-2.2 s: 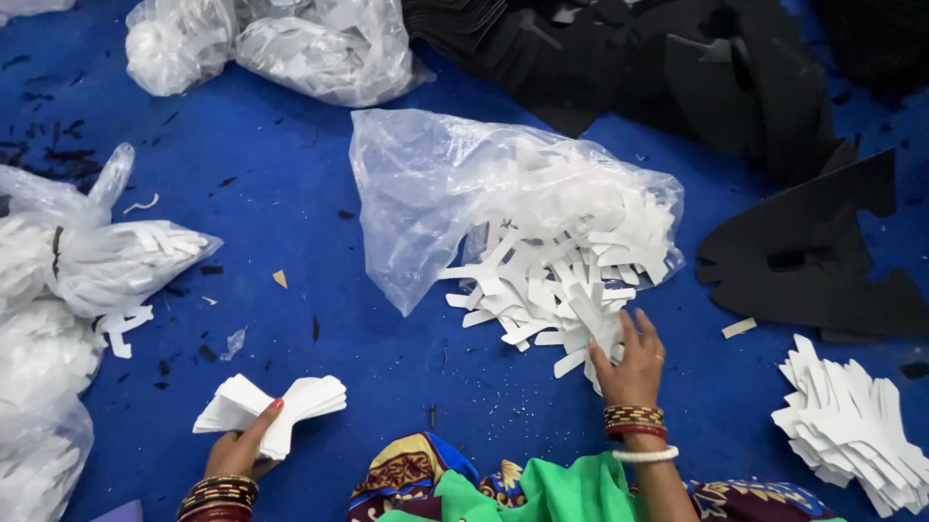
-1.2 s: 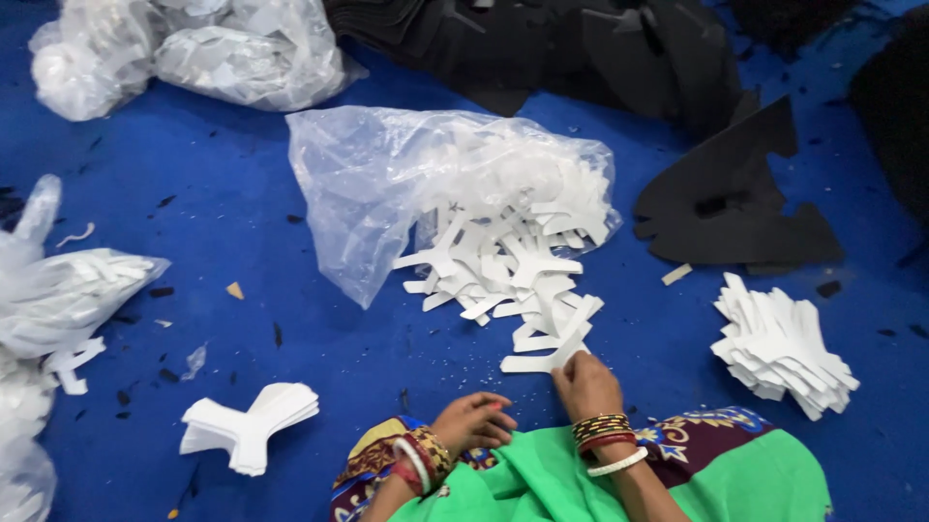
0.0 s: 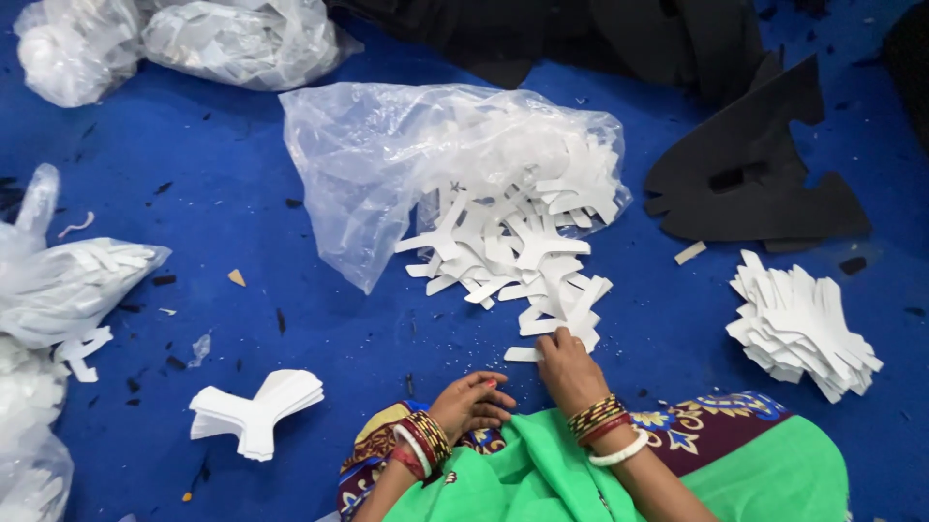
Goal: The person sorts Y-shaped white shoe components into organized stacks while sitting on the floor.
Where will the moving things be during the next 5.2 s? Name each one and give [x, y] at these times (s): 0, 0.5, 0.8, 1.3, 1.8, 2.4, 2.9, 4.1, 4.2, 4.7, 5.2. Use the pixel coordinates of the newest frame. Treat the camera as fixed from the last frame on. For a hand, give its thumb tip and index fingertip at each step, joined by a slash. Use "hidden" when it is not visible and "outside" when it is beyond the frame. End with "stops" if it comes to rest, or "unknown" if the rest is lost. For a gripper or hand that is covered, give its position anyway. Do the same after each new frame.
growing bunch of white Y-shaped pieces: [559, 352] [496, 375] [504, 388] [475, 372] [465, 372] stops
white Y-shaped piece: hidden [573, 318] [573, 318] [573, 318] [573, 321] [798, 317] [798, 317] [798, 317] [798, 317] hidden hidden
white Y-shaped piece: hidden hidden hidden hidden hidden [569, 313] [578, 312] [552, 349] [549, 349] [796, 304] [798, 319]
left hand: [491, 380]/[504, 380] [469, 366]/[501, 362] [428, 345]/[490, 345] [465, 359]/[483, 339] [456, 354]/[480, 356] [459, 356]/[479, 355] [466, 362]/[484, 357] [450, 349]/[486, 355] [436, 344]/[486, 352] [461, 362]/[484, 359] [459, 361]/[482, 359]
right hand: [537, 362]/[536, 348] [521, 355]/[524, 348] [515, 362]/[519, 348] [495, 374]/[501, 365] [583, 330]/[594, 330] [690, 322]/[713, 323] [571, 327]/[577, 301] [568, 348]/[565, 340] [564, 345]/[562, 338] [821, 321]/[830, 309] [516, 267]/[527, 227]

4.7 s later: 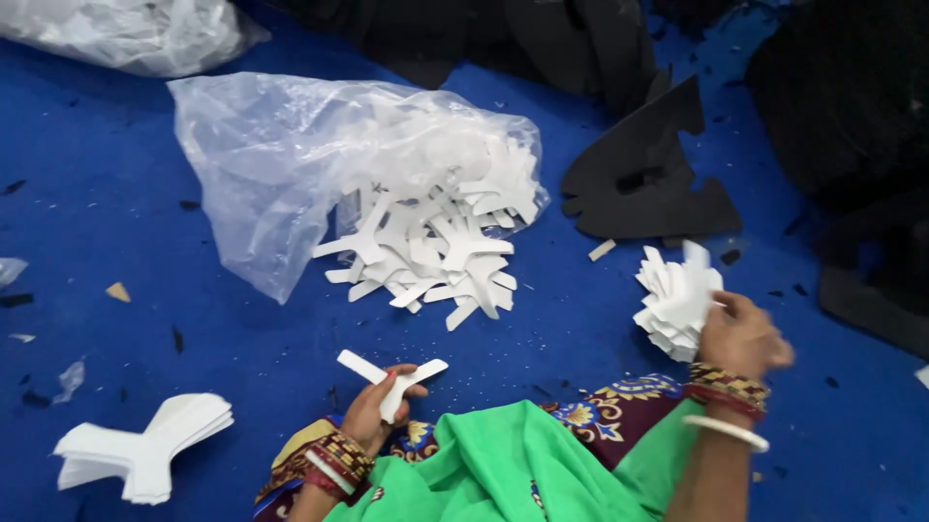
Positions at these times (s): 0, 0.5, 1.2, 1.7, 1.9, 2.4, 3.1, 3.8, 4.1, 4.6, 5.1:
white Y-shaped piece: hidden [468, 255] [502, 306] [419, 362] [399, 383] [414, 383] [695, 309] hidden hidden hidden hidden
white Y-shaped piece: hidden hidden hidden hidden hidden [514, 321] [514, 321] [555, 299] [417, 363] hidden hidden
white Y-shaped piece: hidden hidden hidden hidden hidden hidden [502, 356] [502, 356] [502, 356] [495, 347] [445, 334]
left hand: [391, 373]/[415, 368] [389, 372]/[413, 368] [389, 370]/[413, 368] [372, 361]/[415, 361] [371, 363]/[417, 363] [399, 374]/[421, 373] [388, 371]/[411, 366] [384, 368]/[413, 364] [367, 364]/[411, 354] [372, 365]/[397, 361] [381, 368]/[406, 355]
right hand: [714, 311]/[720, 300] [444, 272]/[454, 231] [492, 339]/[513, 295] [423, 394]/[422, 339] [405, 420]/[386, 372] [429, 383]/[429, 357] [576, 302]/[589, 301] [545, 309]/[550, 290] [430, 368]/[432, 344] [507, 360]/[498, 352] [468, 324]/[472, 315]

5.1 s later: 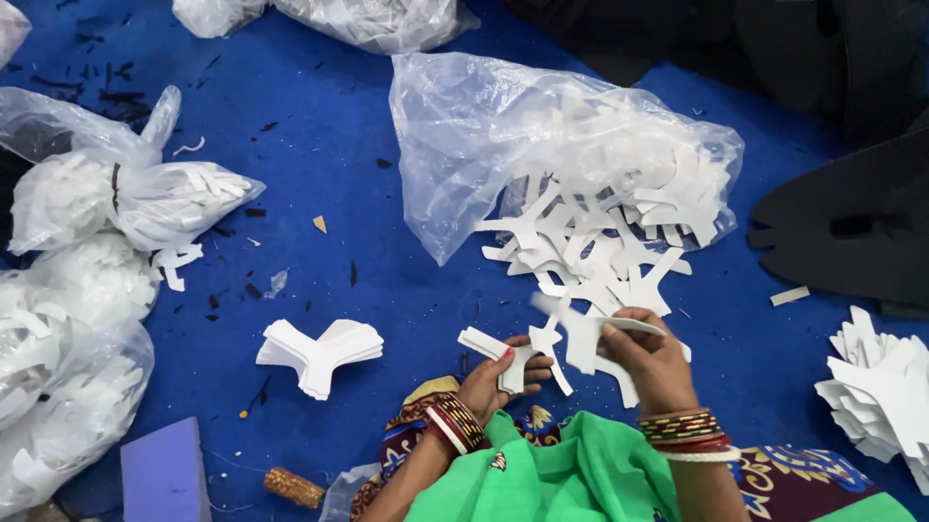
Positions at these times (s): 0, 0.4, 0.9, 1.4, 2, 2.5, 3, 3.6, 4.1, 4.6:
white Y-shaped piece: [584, 331] [509, 355] [537, 333] [918, 381] [904, 391] hidden hidden hidden hidden hidden
white Y-shaped piece: hidden [629, 368] [629, 368] [629, 368] [627, 370] [637, 347] [513, 351] hidden hidden hidden
white Y-shaped piece: hidden hidden [633, 320] [633, 320] [633, 320] [633, 320] [633, 320] [629, 324] [530, 368] hidden
white Y-shaped piece: hidden hidden hidden hidden hidden hidden hidden hidden [598, 295] [614, 320]
left hand: [507, 345]/[531, 340] [484, 336]/[518, 337] [481, 332]/[511, 338] [486, 330]/[508, 345] [490, 336]/[515, 342] [494, 338]/[518, 344] [508, 348]/[525, 333] [500, 340]/[507, 360] [488, 353]/[531, 332] [502, 342]/[516, 359]
right hand: [609, 328]/[613, 320] [521, 362]/[532, 352] [562, 349]/[566, 343] outside [619, 382]/[617, 356] [655, 347]/[656, 334] [531, 352]/[535, 347] [632, 338]/[649, 320] [554, 366]/[547, 354] [604, 349]/[614, 333]

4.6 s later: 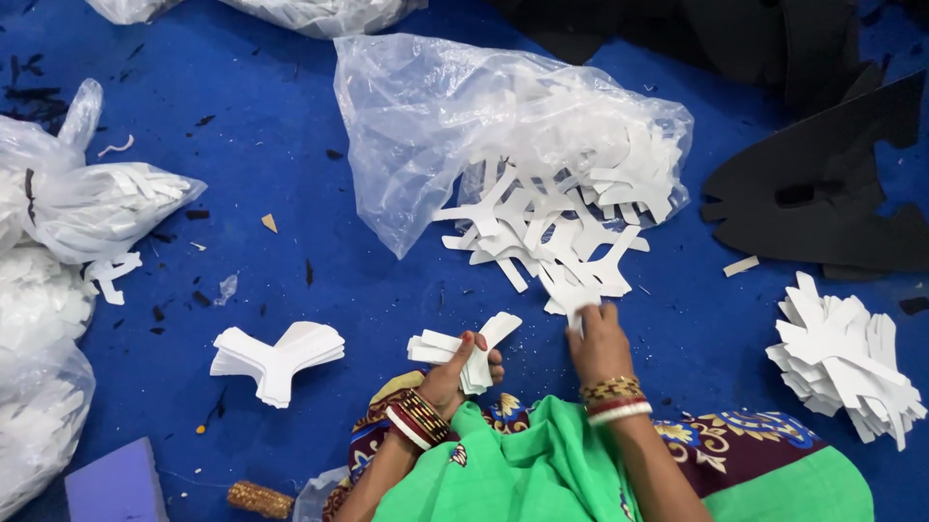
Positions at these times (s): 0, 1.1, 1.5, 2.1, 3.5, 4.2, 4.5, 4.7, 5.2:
white Y-shaped piece: [576, 302] [492, 332] hidden hidden hidden hidden hidden hidden hidden
white Y-shaped piece: hidden [604, 270] [603, 252] [657, 325] [838, 348] hidden hidden hidden hidden
white Y-shaped piece: hidden hidden hidden [574, 307] [577, 317] [866, 351] [843, 348] [843, 348] hidden
white Y-shaped piece: hidden hidden hidden hidden hidden [580, 264] [582, 264] [579, 281] [591, 316]
left hand: [466, 332]/[482, 349] [471, 337]/[491, 326] [466, 341]/[477, 342] [471, 344]/[476, 351] [463, 347]/[474, 352] [458, 335]/[467, 350] [457, 337]/[469, 351] [459, 336]/[470, 352] [460, 335]/[475, 346]
right hand: [569, 331]/[578, 314] [488, 343]/[498, 340] [589, 272]/[592, 251] [671, 328]/[669, 321] [580, 336]/[596, 330] [841, 355]/[897, 354] [589, 294]/[598, 277] [579, 315]/[591, 296] [622, 326]/[616, 316]

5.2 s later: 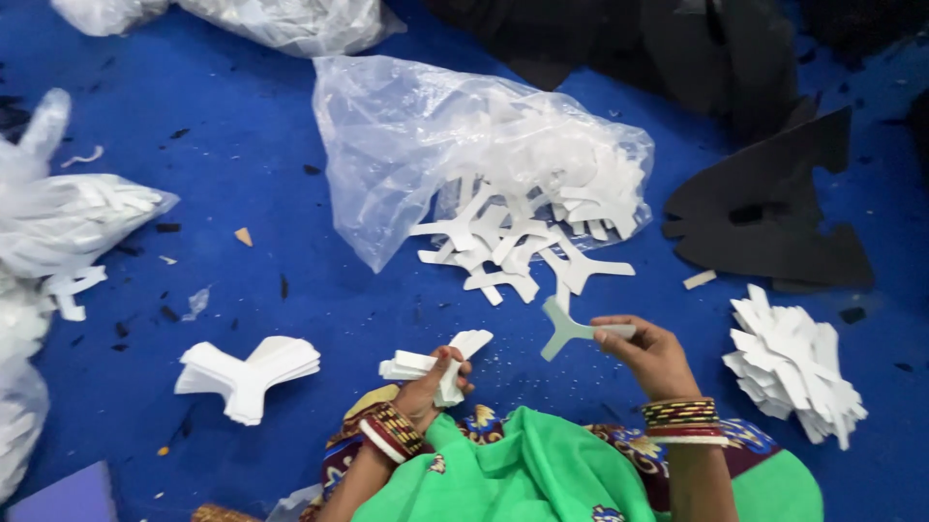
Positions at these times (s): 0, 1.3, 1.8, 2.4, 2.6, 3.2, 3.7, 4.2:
white Y-shaped piece: [568, 329] [796, 354] hidden hidden hidden hidden hidden hidden
white Y-shaped piece: hidden [570, 276] [552, 329] [787, 347] [795, 359] [795, 359] hidden hidden
white Y-shaped piece: hidden hidden [561, 275] [561, 275] [561, 275] [572, 332] [612, 320] [585, 344]
right hand: [597, 338]/[591, 329] [573, 287]/[589, 264] [570, 322]/[561, 312] [817, 372]/[820, 344] [745, 332]/[748, 309] [561, 333]/[580, 315] [613, 317]/[622, 306] [585, 345]/[595, 335]

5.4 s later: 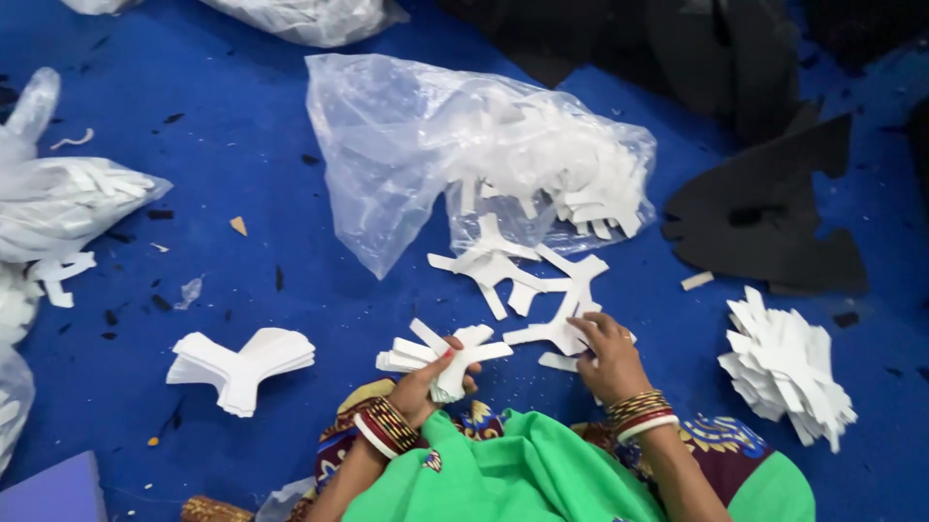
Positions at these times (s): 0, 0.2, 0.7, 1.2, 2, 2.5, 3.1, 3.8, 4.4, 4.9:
white Y-shaped piece: [559, 331] [559, 334] [560, 331] [466, 357] hidden hidden hidden hidden hidden hidden
white Y-shaped piece: hidden hidden hidden [584, 324] [578, 324] [598, 327] [582, 340] [450, 356] hidden hidden
white Y-shaped piece: hidden [595, 369] [595, 369] [595, 369] [595, 369] [595, 369] [595, 369] [595, 369] [600, 374] [462, 358]
left hand: [446, 350]/[460, 347] [451, 354]/[463, 346] [456, 367]/[457, 363] [460, 360]/[473, 349] [442, 351]/[456, 359] [443, 350]/[447, 362] [453, 358]/[455, 359] [447, 354]/[460, 332] [443, 355]/[450, 359] [445, 362]/[459, 326]
right hand: [586, 361]/[572, 318] [604, 340]/[601, 314] [564, 342]/[578, 342] [465, 372]/[477, 372] [545, 333]/[543, 314] [598, 322]/[601, 321] [578, 350]/[596, 338] [462, 370]/[468, 363] [588, 385]/[591, 366] [480, 362]/[483, 351]

